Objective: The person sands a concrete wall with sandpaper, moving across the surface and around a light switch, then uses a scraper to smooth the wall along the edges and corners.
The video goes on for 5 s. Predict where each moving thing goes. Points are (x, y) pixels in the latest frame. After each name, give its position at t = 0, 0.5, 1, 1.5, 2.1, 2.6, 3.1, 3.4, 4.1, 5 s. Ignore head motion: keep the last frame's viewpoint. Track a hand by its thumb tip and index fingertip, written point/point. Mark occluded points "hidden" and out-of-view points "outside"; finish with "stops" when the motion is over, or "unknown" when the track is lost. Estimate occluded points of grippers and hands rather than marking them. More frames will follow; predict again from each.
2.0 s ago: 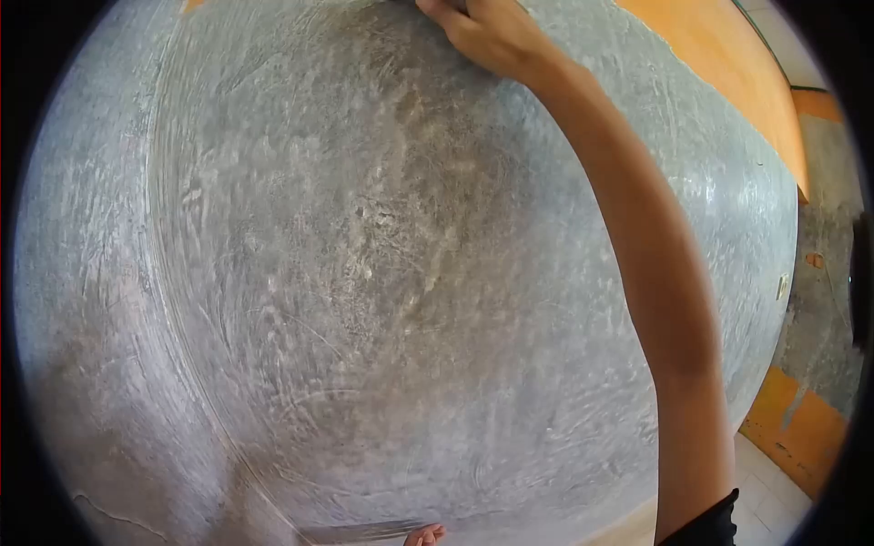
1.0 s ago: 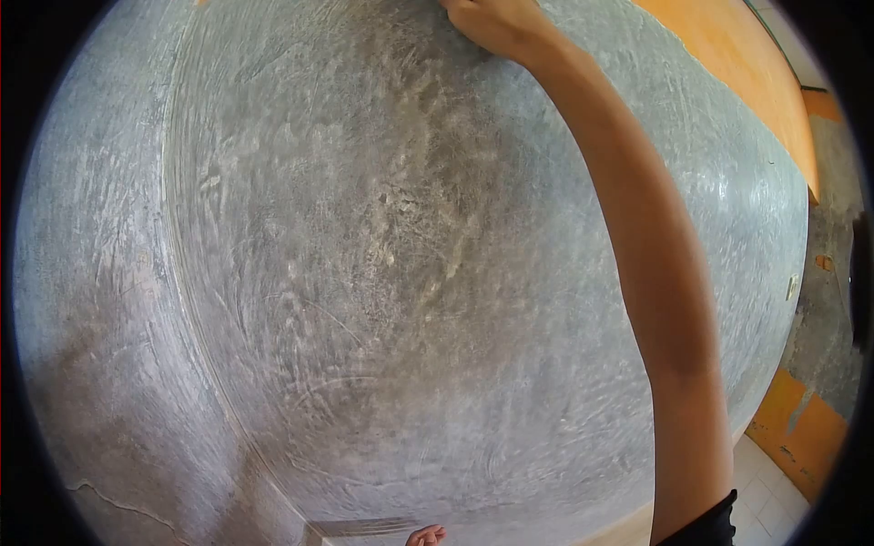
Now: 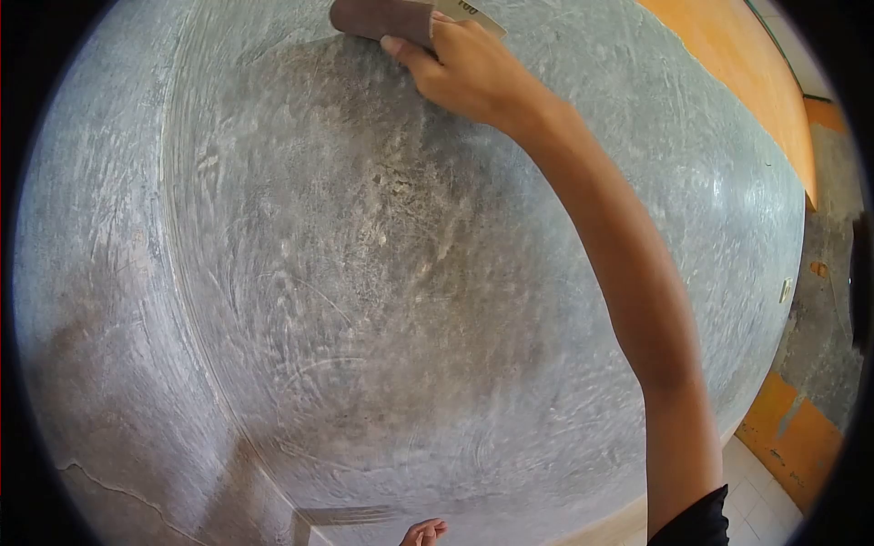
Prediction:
brown sandpaper sheet: (393, 19) (426, 3) hidden hidden hidden hidden hidden hidden (686, 91) (711, 84)
left hand: (431, 529)/(437, 522) (426, 531)/(432, 523) (419, 530)/(425, 522) (436, 525)/(438, 517) (435, 524)/(436, 514) (435, 523)/(436, 515) (477, 521)/(478, 515) (513, 516)/(516, 513) (580, 482)/(578, 477) (597, 481)/(594, 477)
right hand: (399, 37)/(399, 24) (425, 3)/outside outside outside outside outside (641, 24)/(655, 29) (664, 41)/(668, 28) (693, 101)/(680, 73) (716, 85)/(707, 64)

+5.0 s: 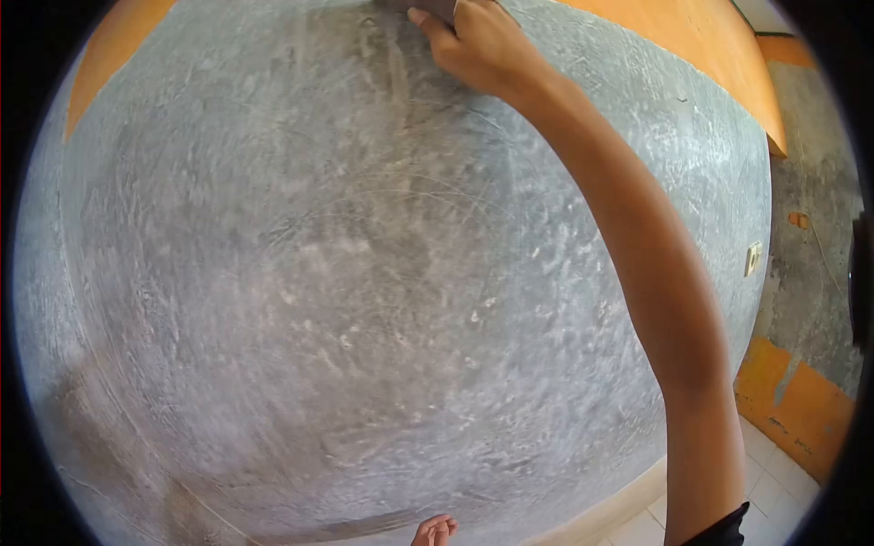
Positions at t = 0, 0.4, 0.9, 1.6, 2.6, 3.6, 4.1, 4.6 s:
brown sandpaper sheet: (430, 7) (508, 25) (529, 28) (638, 49) (679, 72) (663, 80) (670, 80) (678, 75)
left hand: (441, 525)/(446, 518) (446, 526)/(445, 518) (442, 519)/(429, 511) (445, 522)/(433, 514) (444, 529)/(438, 517) (446, 527)/(440, 516) (475, 519)/(468, 514) (502, 520)/(499, 517)
right hand: (426, 3)/outside (499, 23)/(494, 13) (526, 56)/(536, 62) (626, 37)/(635, 37) (665, 75)/(673, 80) (656, 93)/(656, 83) (669, 85)/(664, 54) (678, 86)/(668, 66)

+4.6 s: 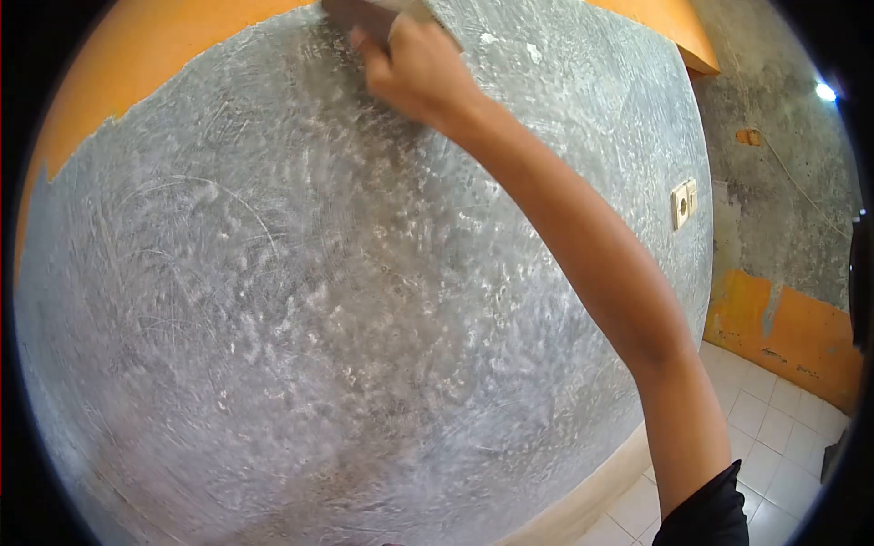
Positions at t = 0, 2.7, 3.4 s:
brown sandpaper sheet: (371, 16) hidden (563, 38)

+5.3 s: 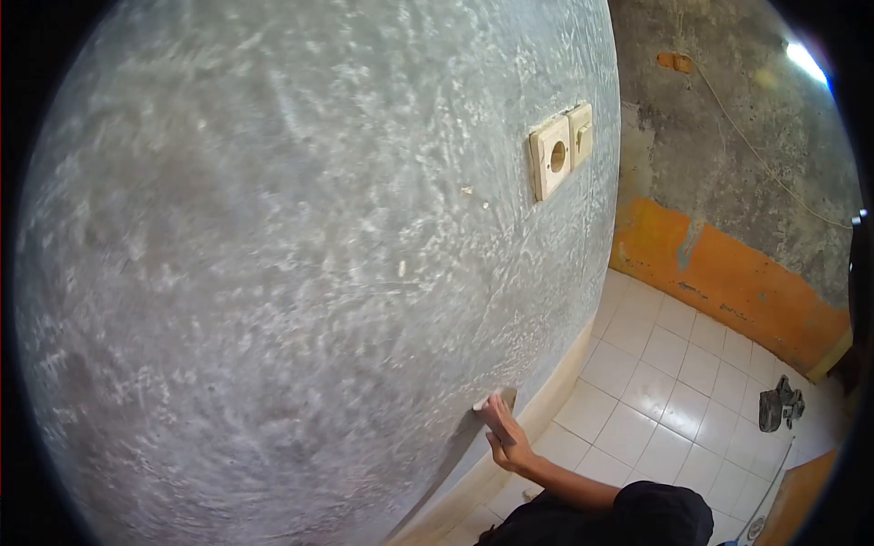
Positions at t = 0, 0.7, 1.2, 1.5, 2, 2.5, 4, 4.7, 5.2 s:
brown sandpaper sheet: (497, 412) (520, 332) (534, 324) (533, 305) (483, 287) (499, 349) (504, 328) (475, 349) (503, 351)
left hand: outside (377, 495)/(380, 484) (383, 491)/(384, 482) (385, 490)/(387, 481) (382, 489)/(385, 479) (385, 489)/(387, 478) (410, 488)/(384, 478) (411, 486)/(389, 474) (410, 486)/(389, 474)
right hand: (491, 427)/(489, 398) (504, 357)/(513, 316) (513, 341)/(525, 301) (515, 327)/(528, 286) (472, 319)/(477, 263) (478, 365)/(484, 326) (490, 350)/(491, 333) (493, 354)/(481, 339) (512, 349)/(505, 337)

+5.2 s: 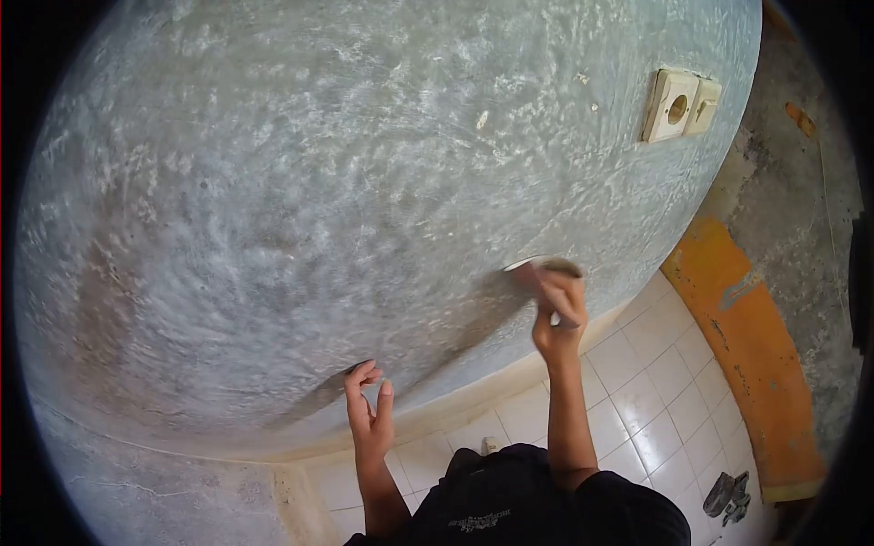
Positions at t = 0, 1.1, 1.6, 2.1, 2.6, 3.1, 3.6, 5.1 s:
brown sandpaper sheet: (544, 281) (540, 311) (568, 319) (567, 310) (491, 354) (491, 362) (474, 379) (420, 401)
left hand: (387, 385)/(371, 364) (391, 384)/(382, 365) (392, 381)/(383, 364) (396, 383)/(388, 366) (391, 383)/(391, 370) (329, 399)/(329, 384) (263, 430)/(261, 418) (229, 426)/(231, 420)
right hand: (553, 284)/(553, 267) (527, 324)/(515, 314) (543, 324)/(540, 314) (559, 315)/(559, 301) (508, 353)/(501, 346) (486, 367)/(497, 352) (459, 390)/(461, 384) (416, 400)/(428, 388)

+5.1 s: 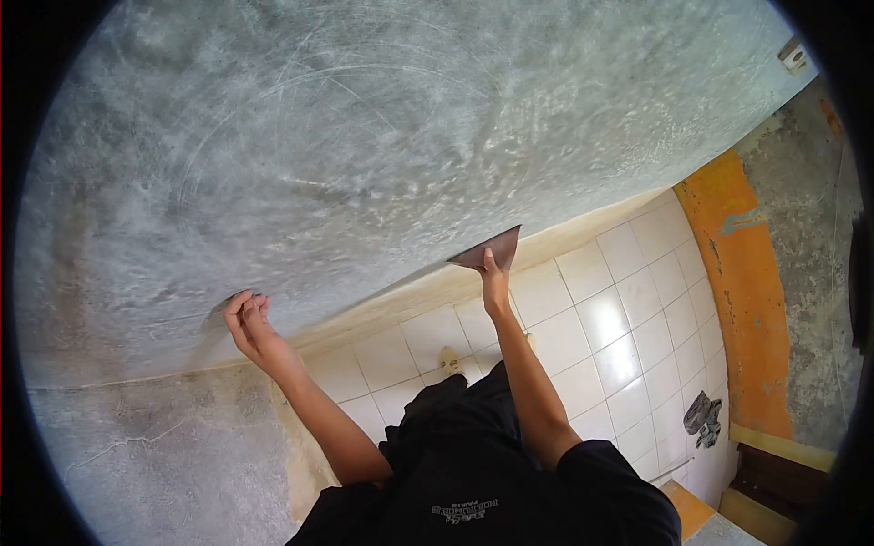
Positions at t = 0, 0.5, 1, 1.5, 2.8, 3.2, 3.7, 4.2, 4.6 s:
brown sandpaper sheet: (492, 250) (498, 246) (504, 241) (503, 237) (478, 247) (506, 239) (499, 241) (521, 234) (489, 245)
left hand: (246, 304)/(249, 292) (248, 305)/(250, 292) (246, 304)/(250, 291) (258, 296)/(257, 276) stops
right hand: (490, 248)/(499, 235) (499, 246)/(508, 233) (502, 243)/(512, 228) (508, 243)/(500, 238) (502, 258)/(488, 245) (525, 255)/(514, 240) (519, 255)/(505, 243) (531, 249)/(520, 236) (508, 254)/(496, 242)

